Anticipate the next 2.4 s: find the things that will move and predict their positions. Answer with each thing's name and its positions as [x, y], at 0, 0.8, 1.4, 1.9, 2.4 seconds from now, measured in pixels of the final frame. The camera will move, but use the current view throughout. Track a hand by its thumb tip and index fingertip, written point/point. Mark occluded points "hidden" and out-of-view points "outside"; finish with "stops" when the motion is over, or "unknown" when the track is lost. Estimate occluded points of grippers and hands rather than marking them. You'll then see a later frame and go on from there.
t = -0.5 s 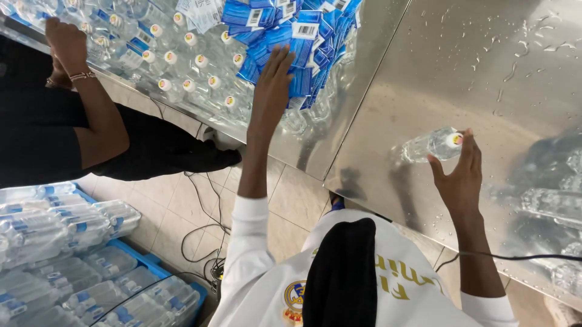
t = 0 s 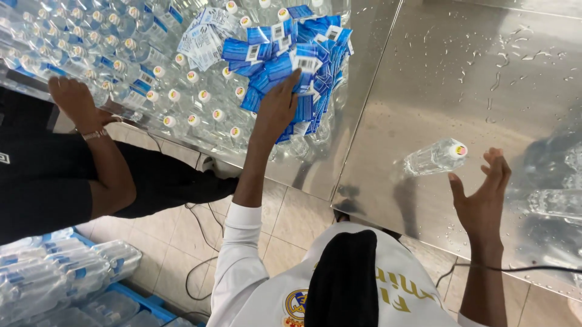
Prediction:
blue and white bottle label sleeve: [293, 64] [402, 177] [440, 186] [460, 189] [452, 184]
left hand: [297, 93]/[299, 72] [396, 149]/[401, 157] [442, 162]/[442, 191] [451, 172]/[456, 161] [439, 174]/[441, 164]
right hand: [452, 176]/[491, 151] [399, 166]/[410, 169] [446, 163]/[450, 179] [458, 189]/[472, 175] [461, 204]/[470, 195]

